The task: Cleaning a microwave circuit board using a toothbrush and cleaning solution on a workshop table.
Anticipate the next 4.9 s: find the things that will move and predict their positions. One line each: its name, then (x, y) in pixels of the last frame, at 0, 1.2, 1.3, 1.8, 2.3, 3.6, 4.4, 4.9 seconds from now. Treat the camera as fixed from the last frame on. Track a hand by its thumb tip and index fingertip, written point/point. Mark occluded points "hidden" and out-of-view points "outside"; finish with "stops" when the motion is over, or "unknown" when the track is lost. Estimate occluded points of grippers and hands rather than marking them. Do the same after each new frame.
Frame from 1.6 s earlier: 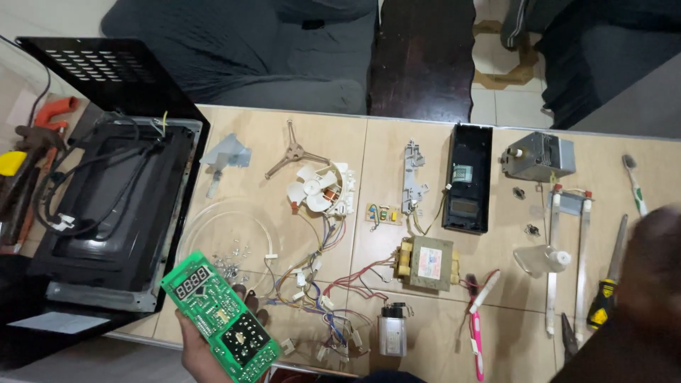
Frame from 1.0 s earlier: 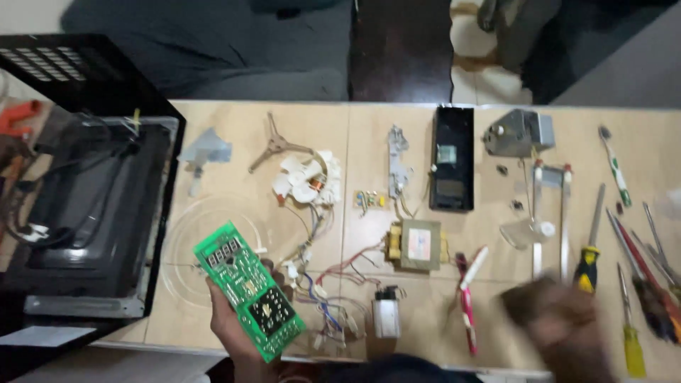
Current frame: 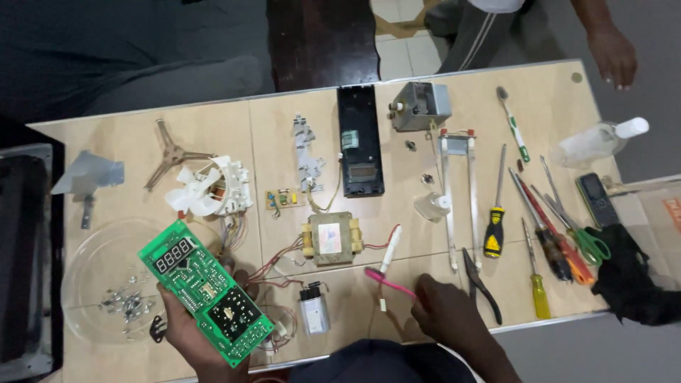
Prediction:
green and yellow circuit board with digit display: (206, 293) (207, 292) (206, 292) (216, 288) (223, 282) (154, 326) (245, 281) (307, 279)
pink toothbrush: (402, 289) (404, 292) (404, 292) (407, 296) (407, 296) (407, 296) (436, 332) (356, 263)
left hand: (163, 287)/(201, 259) (165, 289)/(206, 260) (164, 289)/(202, 263) (177, 279)/(208, 261) (183, 272)/(229, 247) (108, 318)/(157, 291) (199, 267)/(244, 260) (254, 277)/(294, 248)
right hand: (415, 308)/(425, 303) (421, 303)/(427, 298) (430, 307)/(428, 292) (461, 287)/(461, 275) (576, 330)/(546, 274) (416, 200)/(401, 204) (452, 335)/(448, 334) (371, 268)/(374, 267)

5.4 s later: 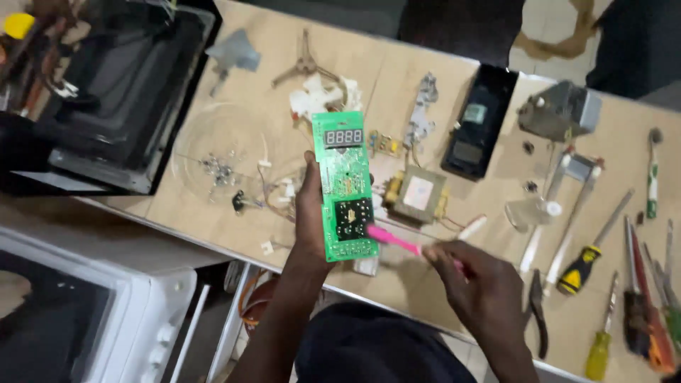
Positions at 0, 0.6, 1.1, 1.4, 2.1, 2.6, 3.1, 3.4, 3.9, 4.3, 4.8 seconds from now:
green and yellow circuit board with digit display: (345, 186) (312, 161) (278, 161) (284, 148) (275, 136) (316, 164) (324, 174) (324, 183) (299, 181) (294, 183) (311, 187)
pink toothbrush: (413, 248) (366, 206) (350, 256) (326, 224) (337, 223) (338, 185) (404, 168) (374, 170) (387, 174) (332, 215) (345, 183)
left hand: (322, 160)/(361, 170) (267, 147)/(307, 131) (242, 158)/(262, 139) (242, 157)/(271, 133) (234, 145)/(261, 117) (284, 136)/(323, 134) (296, 148)/(329, 151) (299, 145)/(336, 148) (277, 157)/(308, 155) (274, 156)/(302, 162) (268, 153)/(298, 159)
right hand: (436, 246)/(433, 246) (376, 215)/(375, 224) (367, 254)/(371, 266) (337, 232)/(354, 259) (349, 236)/(362, 259) (356, 179)/(369, 190) (411, 168)/(424, 175) (381, 163)/(392, 175) (400, 173)/(413, 179) (356, 204)/(365, 209) (354, 191)/(362, 200)

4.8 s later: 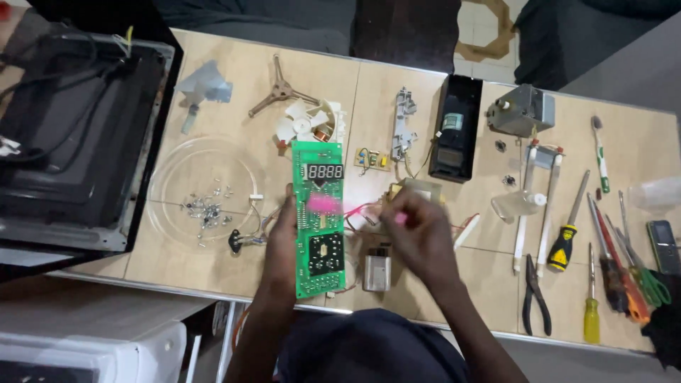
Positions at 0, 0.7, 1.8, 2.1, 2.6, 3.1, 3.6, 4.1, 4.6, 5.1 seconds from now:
green and yellow circuit board with digit display: (319, 218) (289, 202) (314, 203) (315, 200) (343, 188) (314, 173) (316, 172) (308, 166) (316, 177) (318, 175)
pink toothbrush: (358, 211) (351, 237) (329, 228) (336, 225) (372, 214) (414, 205) (397, 226) (411, 227) (382, 226) (370, 226)
left hand: (271, 192)/(300, 192) (262, 181)/(293, 179) (286, 197)/(314, 187) (284, 193)/(309, 183) (313, 200)/(332, 187) (325, 198)/(327, 176) (340, 195)/(340, 180) (321, 176)/(327, 161) (328, 181)/(338, 170) (331, 191)/(338, 182)
right hand: (370, 218)/(379, 224) (361, 230)/(378, 243) (324, 267)/(345, 232) (328, 264)/(343, 231) (373, 242)/(380, 254) (425, 221)/(406, 217) (411, 232)/(414, 235) (426, 238)/(427, 239) (399, 237)/(403, 234) (389, 237)/(386, 249)

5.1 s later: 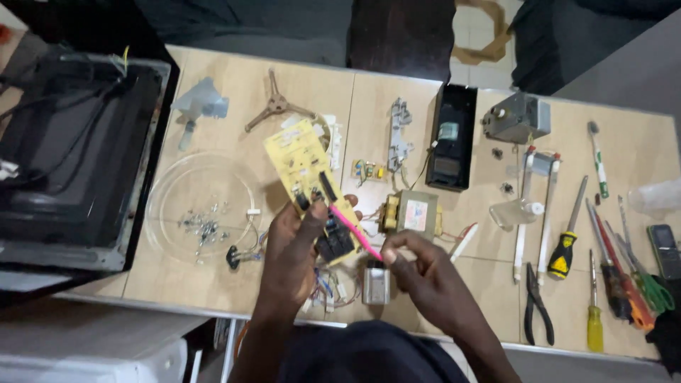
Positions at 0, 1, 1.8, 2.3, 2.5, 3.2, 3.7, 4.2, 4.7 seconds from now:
green and yellow circuit board with digit display: (311, 191) (307, 190) (299, 196) (302, 192) (293, 184) (280, 183) (312, 187) (331, 187) (319, 207)
pink toothbrush: (364, 240) (358, 246) (343, 250) (349, 238) (353, 242) (353, 277) (350, 224) (389, 238) (357, 246)
left hand: (323, 208)/(331, 197) (315, 225)/(329, 194) (296, 204)/(314, 206) (310, 205)/(322, 184) (297, 203)/(315, 182) (285, 187)/(295, 171) (312, 199)/(321, 185) (336, 209)/(319, 175) (320, 202)/(307, 167)
right hand: (383, 251)/(381, 263) (382, 261)/(381, 271) (366, 275)/(355, 264) (373, 258)/(362, 246) (375, 263)/(362, 257) (384, 287)/(372, 276) (372, 255)/(362, 243) (408, 259)/(402, 241) (376, 277)/(361, 248)

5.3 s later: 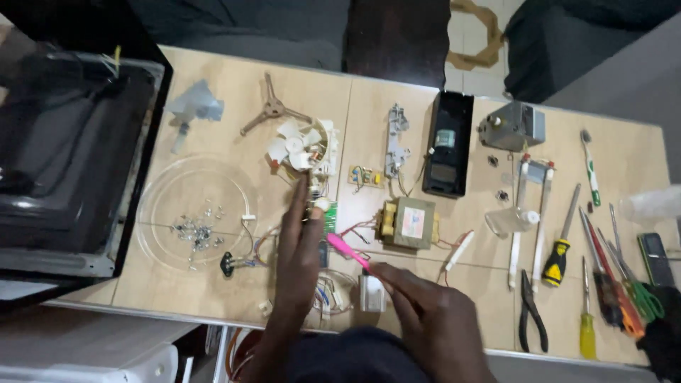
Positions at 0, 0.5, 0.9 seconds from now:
green and yellow circuit board with digit display: (314, 215) (305, 210) (308, 203)
pink toothbrush: (365, 263) (355, 239) (360, 242)
left hand: (316, 207)/(302, 169) (319, 221)/(292, 188) (323, 219)/(299, 184)
right hand: (395, 290)/(379, 262) (371, 267)/(361, 245) (377, 271)/(364, 245)

